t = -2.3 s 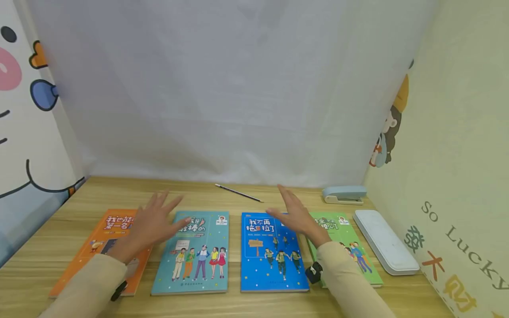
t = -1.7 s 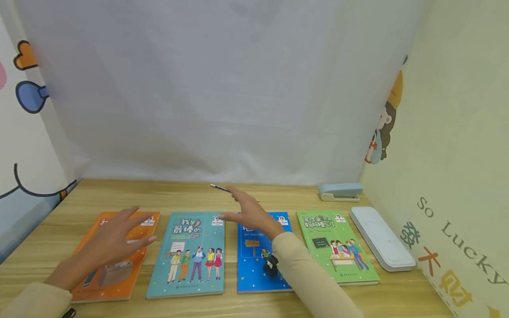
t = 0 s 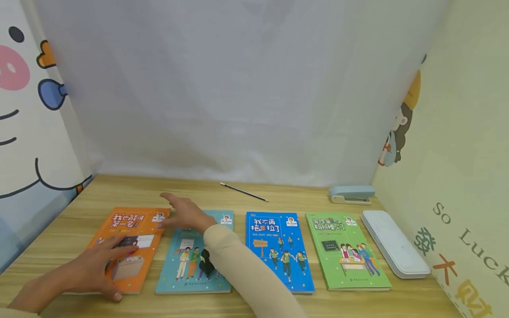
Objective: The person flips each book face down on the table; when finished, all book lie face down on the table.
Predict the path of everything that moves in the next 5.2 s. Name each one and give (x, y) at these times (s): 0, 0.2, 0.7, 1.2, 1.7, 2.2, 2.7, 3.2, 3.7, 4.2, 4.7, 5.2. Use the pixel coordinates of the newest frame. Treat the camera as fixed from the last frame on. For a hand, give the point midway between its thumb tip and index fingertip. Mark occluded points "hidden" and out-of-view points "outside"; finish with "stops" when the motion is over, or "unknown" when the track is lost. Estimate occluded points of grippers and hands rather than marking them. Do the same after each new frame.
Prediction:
orange book: (123, 247) (123, 247) (123, 247) (123, 247) (123, 248) (124, 249) (123, 248) (127, 241) (134, 227) (140, 211) (145, 208) (144, 203)
left hand: (136, 264) (134, 265) (134, 266) (134, 266) (135, 267) (135, 267) (137, 265) (142, 255) (151, 247) (152, 230) (143, 229) (135, 223)
right hand: (161, 207) (157, 207) (154, 212) (152, 212) (151, 211) (159, 204) (156, 206) (162, 199) (170, 190) (178, 182) stops

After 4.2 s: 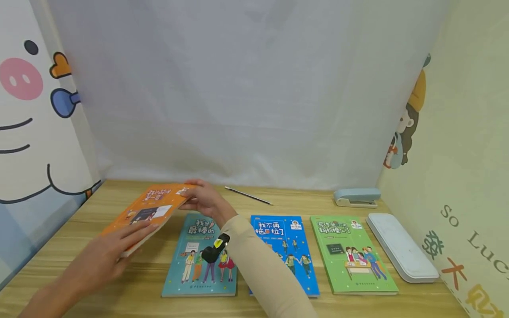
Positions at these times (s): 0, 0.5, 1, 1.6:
orange book: (146, 215) (151, 213) (150, 207) (147, 199)
left hand: (158, 233) (149, 232) (141, 226) (130, 211)
right hand: (183, 186) (183, 189) (183, 185) (186, 171)

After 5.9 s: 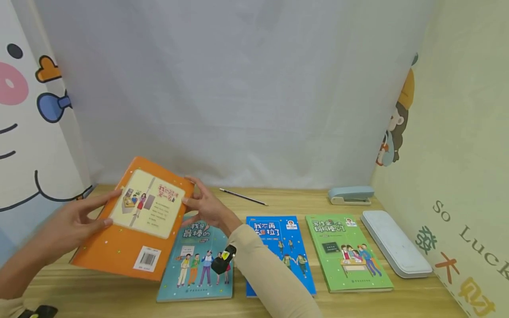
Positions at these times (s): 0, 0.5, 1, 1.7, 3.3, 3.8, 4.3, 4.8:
orange book: (138, 219) (134, 212) (128, 225) (121, 237) (115, 255) stops
left hand: (125, 201) (115, 198) (110, 210) (104, 223) unknown
right hand: (184, 186) (176, 193) (167, 205) (159, 216) (152, 232) (157, 229) (180, 207) (207, 198)

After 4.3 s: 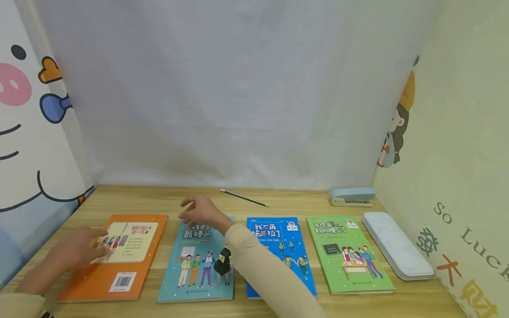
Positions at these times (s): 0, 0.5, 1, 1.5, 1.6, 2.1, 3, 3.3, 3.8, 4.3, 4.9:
teal book: (200, 257) (200, 257) (200, 257) (200, 257) (200, 257) (200, 257) (201, 256) (201, 255) (200, 254) (203, 248) (205, 232)
left hand: (119, 239) (172, 247) (195, 271) (197, 276) (197, 277) (197, 276) (196, 277) (197, 276) (197, 275) (202, 268) (218, 254)
right hand: (181, 208) (208, 199) (216, 205) (219, 212) (219, 213) (216, 214) (221, 210) (222, 212) (220, 211) (224, 205) (231, 195)

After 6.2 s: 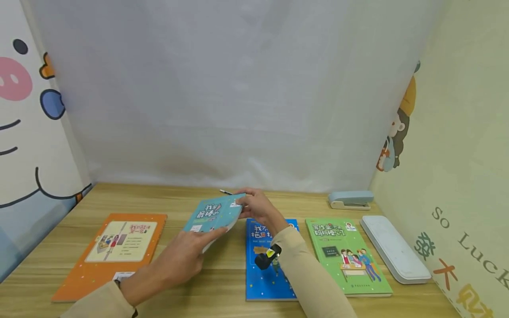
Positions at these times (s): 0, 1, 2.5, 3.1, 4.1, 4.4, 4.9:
teal book: (209, 221) (212, 208) (201, 209) (197, 214) (200, 222) (201, 225) (203, 227)
left hand: (215, 234) (200, 216) (182, 198) (178, 198) (185, 190) (196, 200) (196, 208)
right hand: (233, 195) (234, 183) (228, 194) (227, 198) (232, 196) stops

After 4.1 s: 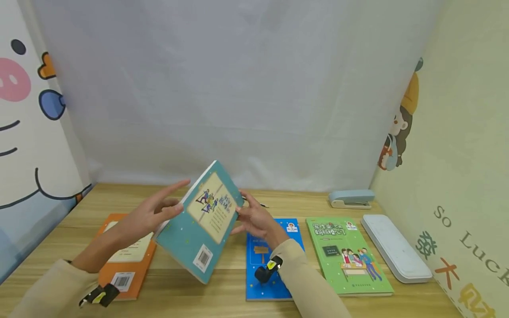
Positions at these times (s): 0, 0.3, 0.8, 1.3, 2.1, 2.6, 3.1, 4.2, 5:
teal book: (201, 222) (202, 225) (204, 227) (203, 224) (203, 223) (201, 233) (196, 248) (191, 257) (192, 257)
left hand: (186, 190) (197, 200) (197, 208) (192, 207) (189, 207) (188, 219) (182, 237) (178, 249) (227, 251)
right hand: (232, 196) (233, 195) (234, 194) (239, 192) (231, 210) (229, 215) (223, 227) (220, 234) (271, 213)

